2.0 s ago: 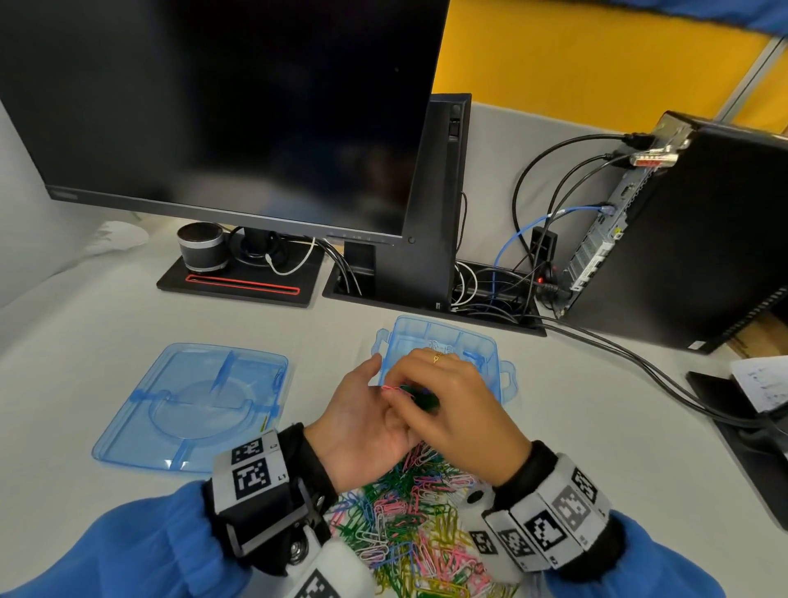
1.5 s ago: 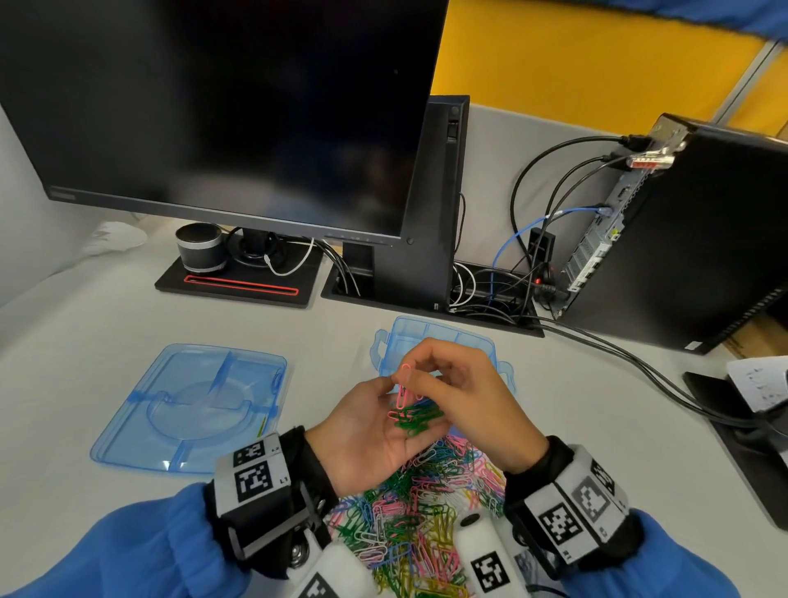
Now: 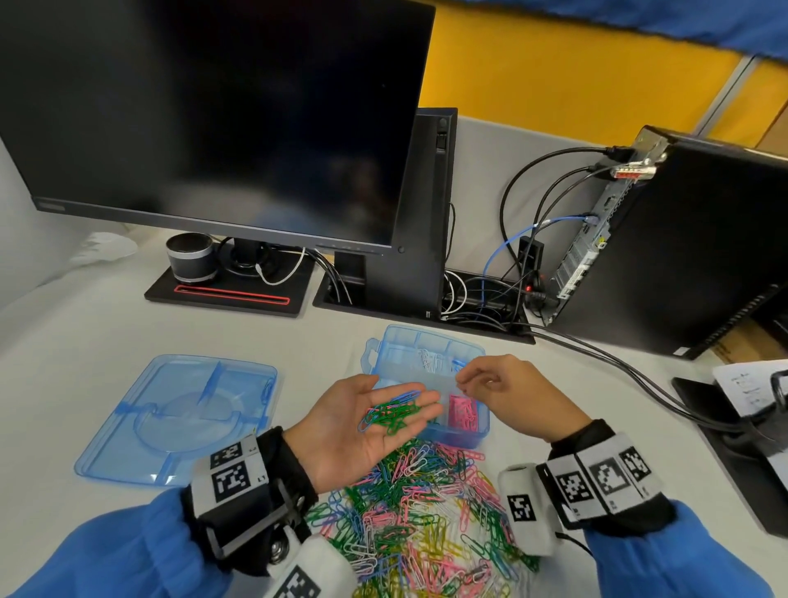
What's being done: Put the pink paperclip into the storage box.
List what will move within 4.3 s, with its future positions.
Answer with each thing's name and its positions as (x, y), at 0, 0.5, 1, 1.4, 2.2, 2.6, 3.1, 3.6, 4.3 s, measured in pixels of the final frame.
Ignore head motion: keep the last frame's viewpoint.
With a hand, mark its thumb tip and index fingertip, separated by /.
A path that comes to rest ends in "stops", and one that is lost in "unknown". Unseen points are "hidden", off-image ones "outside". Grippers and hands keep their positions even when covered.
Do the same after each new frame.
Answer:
bunch of green paperclips: (393, 415) (400, 416) (404, 410) (409, 414) (452, 357) hidden hidden hidden hidden
pink paperclips: hidden hidden (383, 411) (386, 412) (352, 393) (357, 398) (370, 397) (377, 397) (380, 402)
left hand: (385, 378)/(428, 392) (376, 360)/(433, 386) (376, 360)/(436, 391) (382, 361)/(440, 389) (345, 364)/(394, 366) (354, 362)/(403, 369) (362, 348)/(421, 372) (369, 350)/(427, 373) (377, 366)/(426, 386)
right hand: (469, 384)/(456, 386) (386, 422)/(383, 421) (410, 392)/(399, 388) (410, 417)/(397, 405) (454, 359)/(439, 344) (436, 358)/(416, 364) (393, 404)/(399, 386) (392, 401)/(400, 387) (394, 415)/(390, 409)

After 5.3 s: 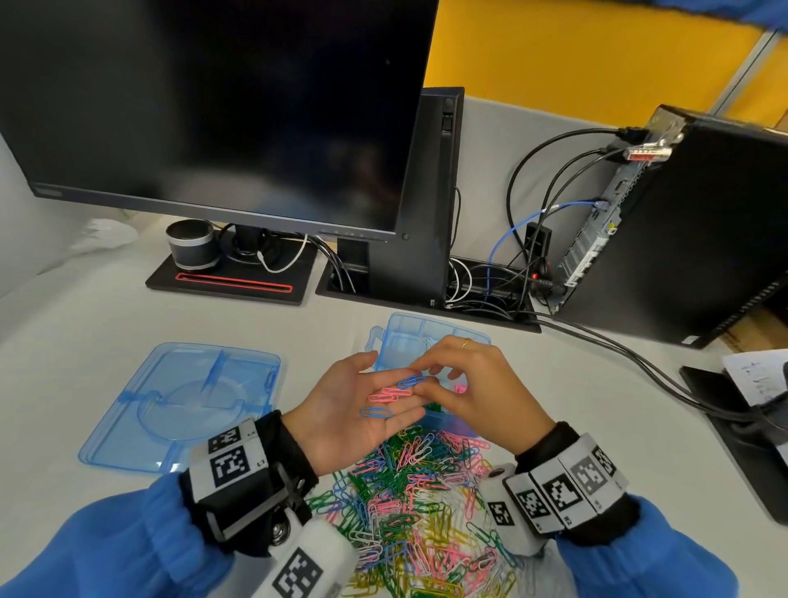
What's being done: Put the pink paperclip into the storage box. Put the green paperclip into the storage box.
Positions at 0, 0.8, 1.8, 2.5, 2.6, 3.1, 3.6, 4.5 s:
pink paperclips: (389, 395) (363, 361) (466, 353) hidden hidden hidden hidden hidden
blue paperclip: (377, 412) (353, 378) (365, 392) (369, 405) (373, 410) hidden hidden hidden
left hand: (381, 354)/(430, 380) (345, 316)/(395, 336) (359, 328)/(403, 348) (353, 323)/(400, 338) (361, 328)/(406, 343) (381, 343)/(413, 341) (361, 317)/(391, 323) (412, 453)/(395, 458)
right hand: (414, 382)/(408, 371) (473, 344)/(469, 337) (472, 344)/(472, 357) (373, 409)/(368, 402) (371, 414)/(372, 412) (494, 344)/(479, 336) (467, 416)/(459, 413) (490, 536)/(491, 463)

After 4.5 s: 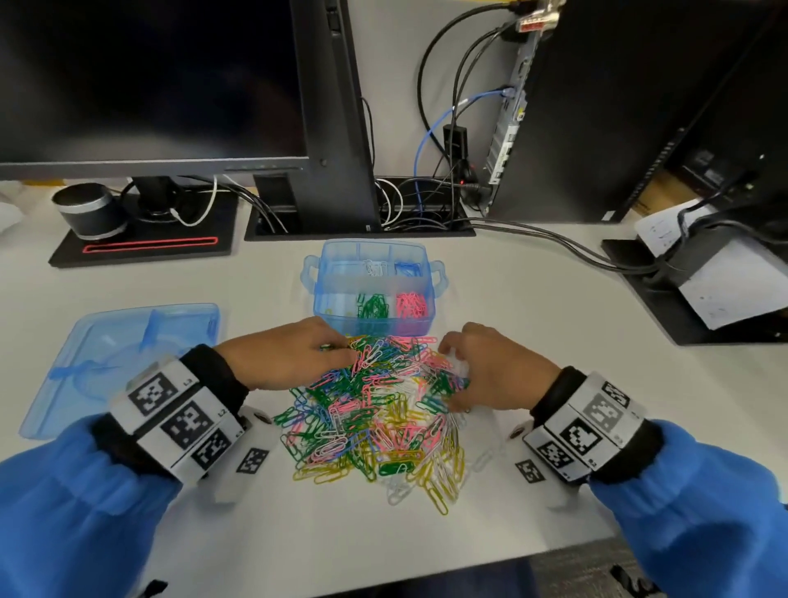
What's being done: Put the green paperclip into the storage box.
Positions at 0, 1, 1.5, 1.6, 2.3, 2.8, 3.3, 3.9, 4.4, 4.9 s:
handful of mixed, mostly green paperclips: hidden hidden (368, 315) (356, 315) (343, 326) (342, 323) (325, 310) (315, 301) (312, 278) (321, 291)
left hand: (358, 354)/(348, 366) (360, 333)/(355, 352) (352, 280)/(383, 315) (347, 279)/(389, 306) (344, 297)/(380, 299) (345, 292)/(375, 291) (335, 284)/(349, 275) (315, 278)/(350, 268) (305, 253)/(344, 250) (325, 261)/(371, 263)
right hand: (443, 409)/(439, 352) (391, 363)/(386, 355) (374, 322)/(377, 310) (358, 317)/(358, 303) (367, 295)/(341, 291) (352, 282)/(339, 280) (334, 320)/(342, 322) (374, 238)/(376, 243) (344, 253)/(345, 259) (354, 274)/(342, 271)

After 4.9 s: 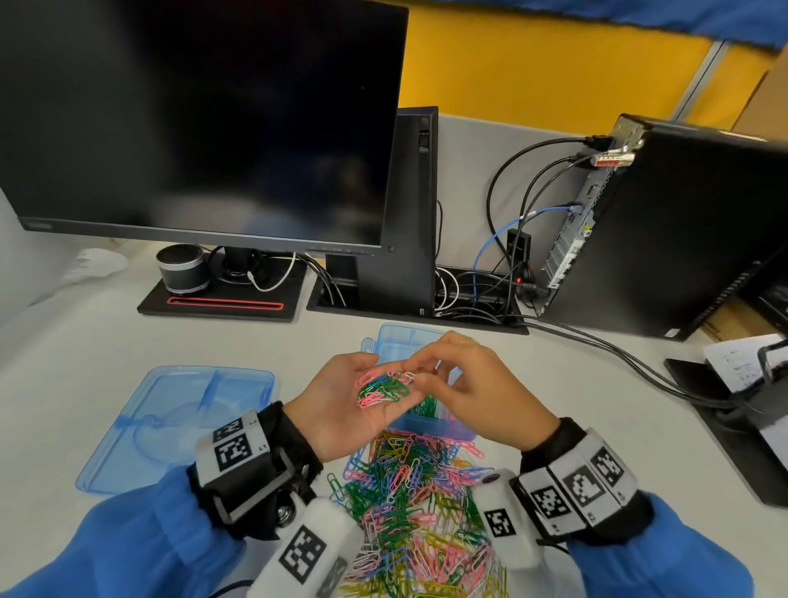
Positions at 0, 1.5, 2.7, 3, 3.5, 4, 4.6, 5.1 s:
handful of mixed, mostly green paperclips: (382, 388) (384, 396) (398, 412) (393, 412) stops
pink paperclips: hidden hidden (389, 377) (433, 346) (466, 365) hidden hidden hidden
left hand: (390, 359)/(434, 368) (380, 348)/(433, 376) (387, 369)/(433, 380) (383, 371)/(435, 396) (381, 369)/(433, 394) stops
right hand: (415, 374)/(403, 369) (408, 389)/(400, 387) (390, 382)/(389, 380) (433, 353)/(427, 345) (465, 367)/(463, 364) (463, 389)/(487, 386) (457, 387)/(481, 389) (459, 381)/(484, 384)

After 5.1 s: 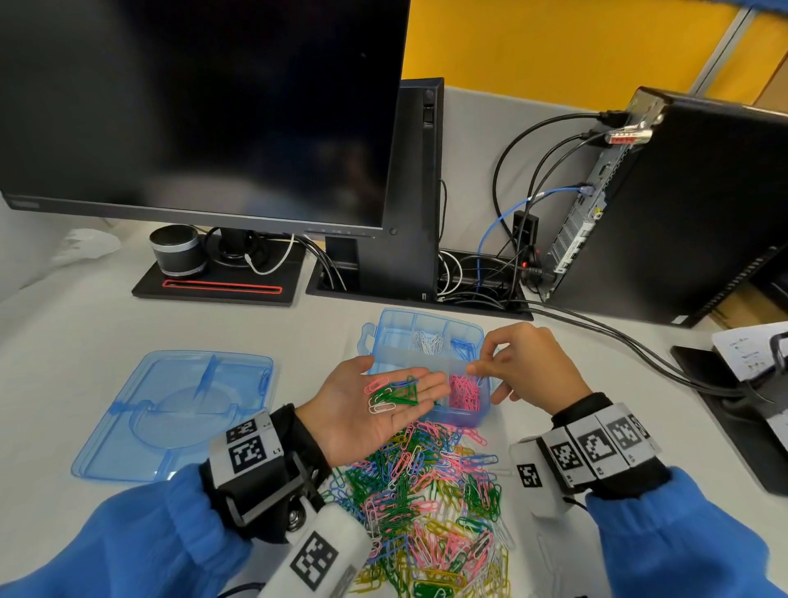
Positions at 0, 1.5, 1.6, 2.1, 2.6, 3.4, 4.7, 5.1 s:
handful of mixed, mostly green paperclips: (393, 395) (398, 399) (399, 399) (409, 400) (407, 408) (403, 398) (404, 405) (424, 386)
white paperclip: (382, 407) (386, 410) (386, 410) (387, 409) (390, 387) hidden hidden hidden
left hand: (380, 355)/(433, 377) (378, 347)/(432, 381) (377, 345)/(432, 380) (376, 343)/(440, 370) (386, 356)/(440, 381) (379, 343)/(439, 380) (382, 349)/(435, 380) (422, 306)/(451, 343)
right hand: (462, 368)/(488, 371) (461, 362)/(464, 372) (456, 372)/(457, 375) (387, 417)/(379, 409) (387, 391)/(389, 389) (411, 384)/(403, 382) (469, 338)/(462, 339) (479, 337)/(473, 343)

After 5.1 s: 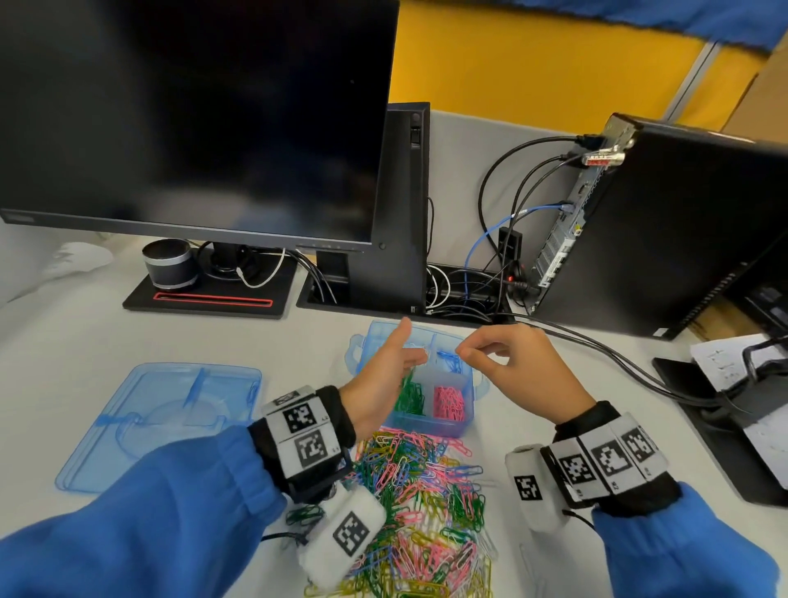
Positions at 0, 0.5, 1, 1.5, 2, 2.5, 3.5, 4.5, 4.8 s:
bunch of green paperclips: hidden hidden hidden hidden (454, 461) (399, 417) (388, 409) (387, 440) (388, 439)
left hand: (407, 319)/(436, 355) (408, 329)/(426, 344) (383, 426)/(384, 447) (395, 459)/(394, 476) (394, 437)/(403, 460) (414, 383)/(452, 392) (383, 366)/(432, 390) (396, 409)/(423, 418) (379, 400)/(433, 424)
right hand: (462, 349)/(457, 354) (473, 433)/(466, 431) (462, 526)/(470, 464) (443, 495)/(462, 478) (448, 474)/(455, 468) (397, 413)/(399, 396) (421, 384)/(417, 377) (400, 384)/(403, 384) (407, 368)/(396, 362)

